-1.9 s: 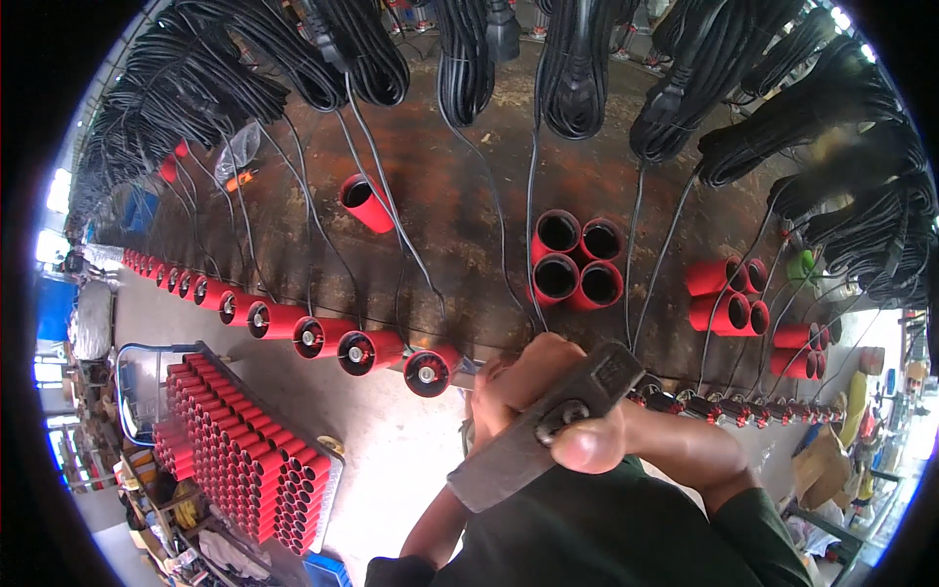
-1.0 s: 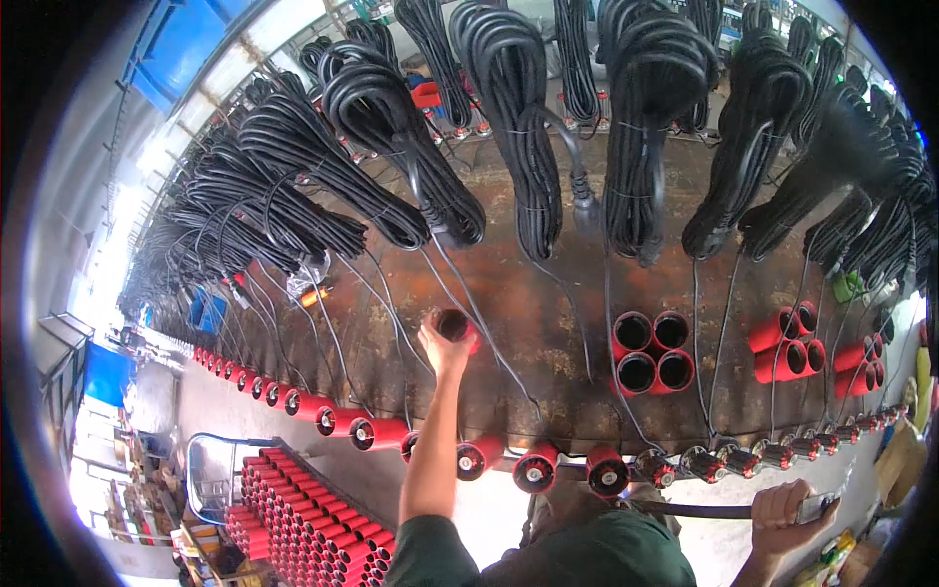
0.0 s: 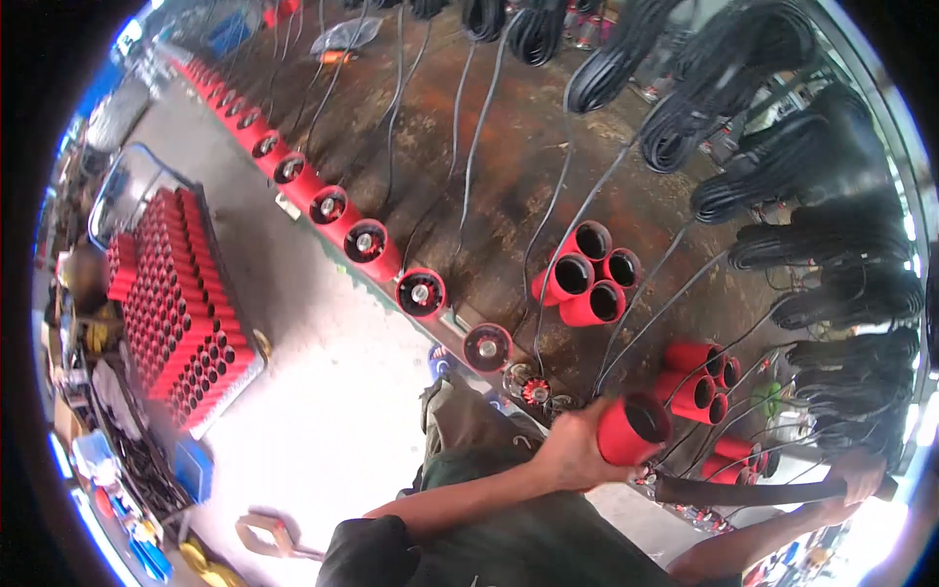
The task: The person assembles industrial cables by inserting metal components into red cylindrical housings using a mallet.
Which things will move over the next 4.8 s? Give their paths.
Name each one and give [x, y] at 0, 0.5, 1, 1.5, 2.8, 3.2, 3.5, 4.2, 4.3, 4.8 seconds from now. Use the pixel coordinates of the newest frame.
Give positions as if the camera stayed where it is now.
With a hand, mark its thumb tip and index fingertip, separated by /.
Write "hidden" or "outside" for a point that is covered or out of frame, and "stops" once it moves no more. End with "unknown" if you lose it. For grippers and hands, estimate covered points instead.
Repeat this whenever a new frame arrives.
metal hammer with dark handle: [792, 492] [752, 455] [699, 417] [685, 417] [721, 506] [759, 509] [779, 496] [749, 483] [739, 472] [725, 466]
red cylindrical housing: [632, 429] [586, 429] hidden hidden [577, 396] stops
red cylindrical housing: [565, 279] [565, 279] [565, 279] [565, 279] [577, 274] [651, 310] [660, 468] hidden hidden hidden
left hand: [636, 469]/[620, 406] [595, 451]/[589, 388] [556, 446]/[545, 391] [550, 430]/[545, 377] [575, 296]/[558, 257] [645, 362]/[628, 255] [651, 488]/[660, 434] [630, 482]/[626, 431] [633, 480]/[628, 431] [636, 474]/[639, 426]
right hand: [884, 471]/[867, 492] [809, 477]/[771, 476] [740, 438]/[664, 431] [701, 434]/[656, 425] [778, 542]/[729, 531] [832, 539]/[800, 545] [874, 476]/[859, 496] [779, 494]/[722, 491] [762, 488]/[711, 487] [729, 477]/[704, 476]

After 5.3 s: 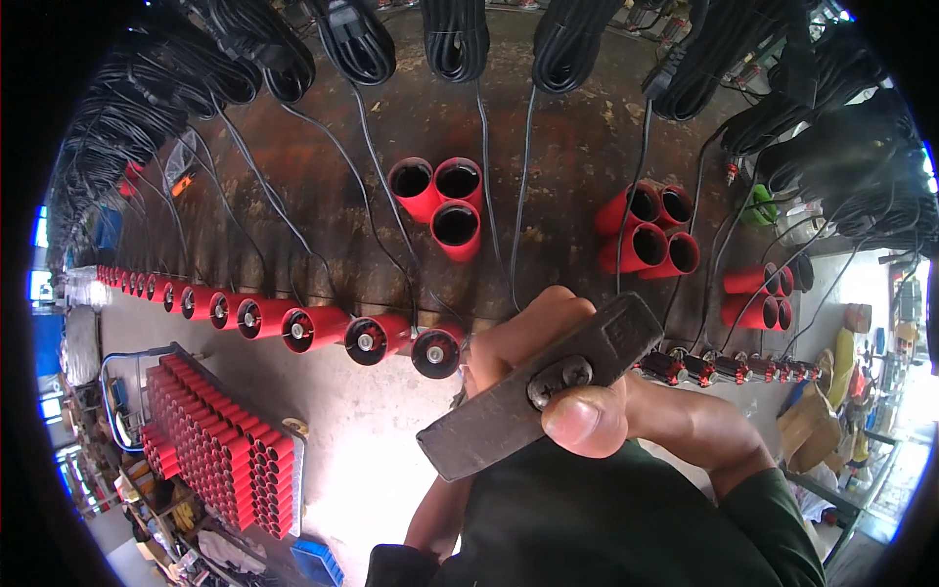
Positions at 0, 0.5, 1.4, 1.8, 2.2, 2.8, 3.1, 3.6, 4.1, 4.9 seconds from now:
metal hammer with dark handle: [540, 386] [731, 347] [744, 397] [770, 409] [809, 354] [829, 307] [804, 340] [698, 394] [704, 394] [796, 384]
red cylindrical housing: [456, 230] [456, 230] [456, 230] [450, 234] [546, 368] [680, 381] [647, 393] hidden hidden [562, 371]
left hand: [568, 383]/[535, 333] [526, 378]/[499, 330] [483, 318]/[474, 303] [471, 237]/[413, 216] [565, 370]/[523, 327] [670, 408]/[655, 350] [659, 398]/[629, 351] [644, 372]/[597, 346] [691, 417]/[681, 342] [569, 382]/[552, 349]
right hand: [500, 397]/[526, 405] [852, 332]/[752, 357] [848, 395]/[802, 408] [856, 407]/[817, 419] [896, 334]/[873, 354] unknown

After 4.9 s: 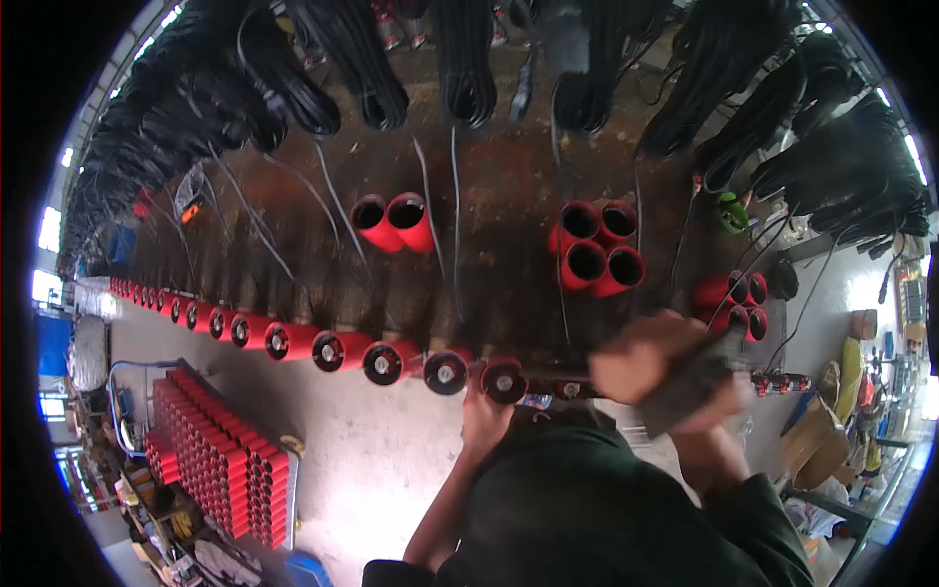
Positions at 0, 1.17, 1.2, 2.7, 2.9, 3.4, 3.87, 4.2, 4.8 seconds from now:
metal hammer with dark handle: [682, 382] [785, 387] [788, 381] [637, 405] [653, 405] [765, 379] [769, 403] [785, 386] [837, 338]
red cylindrical housing: [581, 266] [618, 313] [628, 328] hidden hidden [574, 386] stops
red cylindrical housing: [621, 270] [621, 270] [621, 270] [621, 270] [621, 270] [621, 270] [622, 276] [624, 293] [708, 389]
left hand: [513, 393]/[493, 361] [621, 333]/[583, 277] [645, 349]/[587, 287] [662, 408]/[657, 346] [671, 391]/[648, 357] [604, 383]/[578, 352] [633, 296]/[610, 251] [637, 319]/[616, 263] [716, 404]/[694, 361]
right hand: [769, 374]/[677, 399] [873, 380]/[838, 400] [876, 368]/[845, 389] [694, 407]/[653, 411] [705, 409]/[655, 415] [873, 381]/[818, 395] [867, 404]/[825, 415] [887, 384]/[854, 401] [933, 309]/[917, 333]

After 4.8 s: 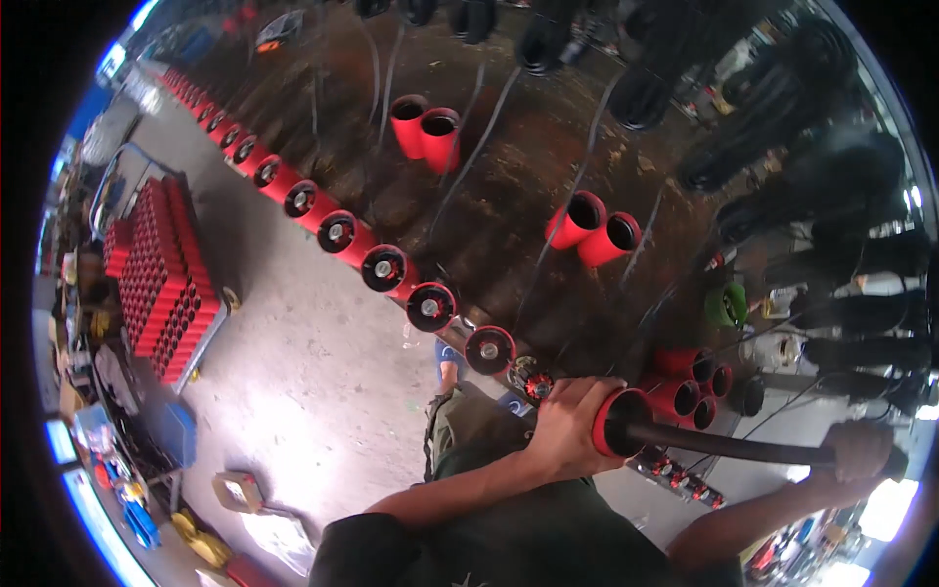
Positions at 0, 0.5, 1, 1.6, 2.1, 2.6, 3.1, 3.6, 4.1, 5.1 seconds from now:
metal hammer with dark handle: [778, 453] [687, 421] [668, 408] [739, 428] [740, 492] [763, 495] [676, 370] [661, 356] stops
red cylindrical housing: [622, 423] hidden hidden [512, 378] [537, 380] [530, 380] stops
metal motor core with red end and cable: [531, 382] [531, 382] [531, 382] [531, 382] [531, 382] [531, 382] [531, 382] [555, 386] [529, 391] [512, 380]
left hand: [623, 442]/[620, 380] [650, 399]/[629, 375] [669, 401]/[669, 374] [531, 393]/[522, 357] [572, 395]/[574, 364] [588, 434]/[578, 430] [529, 411]/[527, 410] [535, 395]/[528, 392] [524, 398]/[519, 400] [502, 381]/[502, 371]
right hand: [900, 451]/[873, 470] [709, 445]/[664, 441] [713, 434]/[647, 422] [818, 435]/[747, 434] [820, 525]/[785, 515] [819, 504]/[792, 485] [605, 338]/[605, 322] [559, 372]/[558, 367] [545, 377]/[545, 373] [547, 372]/[542, 378]

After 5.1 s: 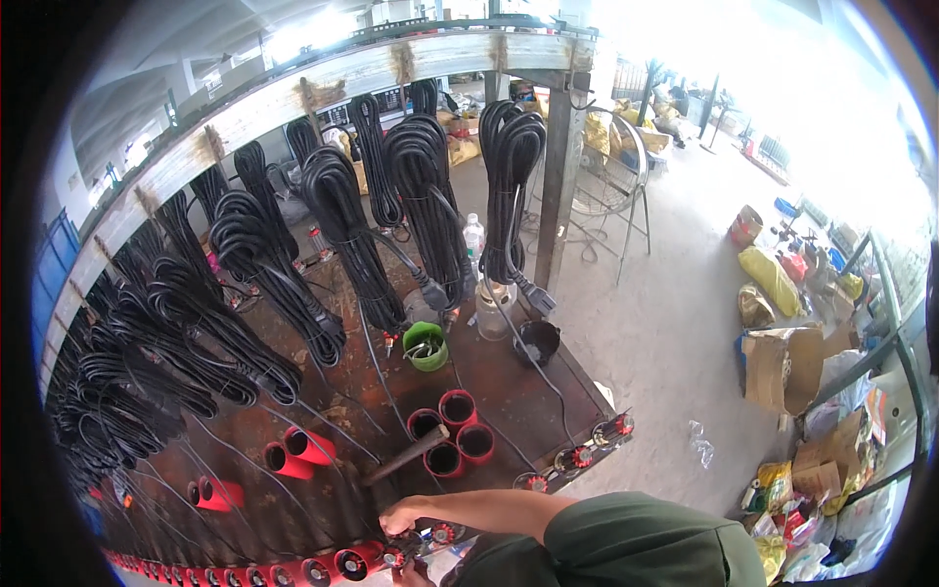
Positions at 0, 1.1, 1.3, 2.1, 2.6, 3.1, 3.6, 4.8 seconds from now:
left hand: [402, 559]/[397, 553] [429, 565]/[418, 560] [434, 559]/[436, 555] [440, 549]/[428, 544] [410, 557]/[403, 546] [420, 555]/[403, 548] [422, 550]/[409, 542] [418, 558]/[413, 554]
right hand: [394, 535]/[401, 539] [402, 539]/[407, 539] [412, 538]/[409, 536] [418, 523]/[408, 522] [392, 545]/[394, 544] [378, 533]/[383, 535] [431, 500]/[436, 496] [409, 536]/[409, 530]

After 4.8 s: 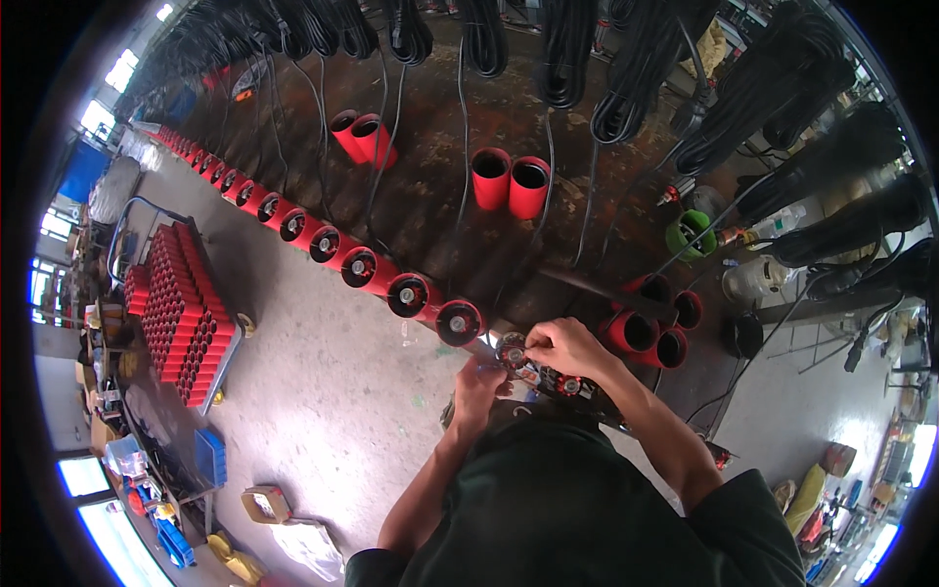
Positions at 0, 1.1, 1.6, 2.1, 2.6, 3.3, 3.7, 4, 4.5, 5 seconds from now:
metal motor core with red end and cable: [515, 352] [539, 354] [540, 362] [536, 368] [524, 366] [511, 362] [499, 354] stops
right hand: [529, 351]/[531, 344] [533, 338]/[535, 335] [514, 339]/[521, 331] [518, 336]/[526, 334] [526, 336]/[527, 334] [534, 344]/[537, 343] [532, 346]/[533, 342] stops

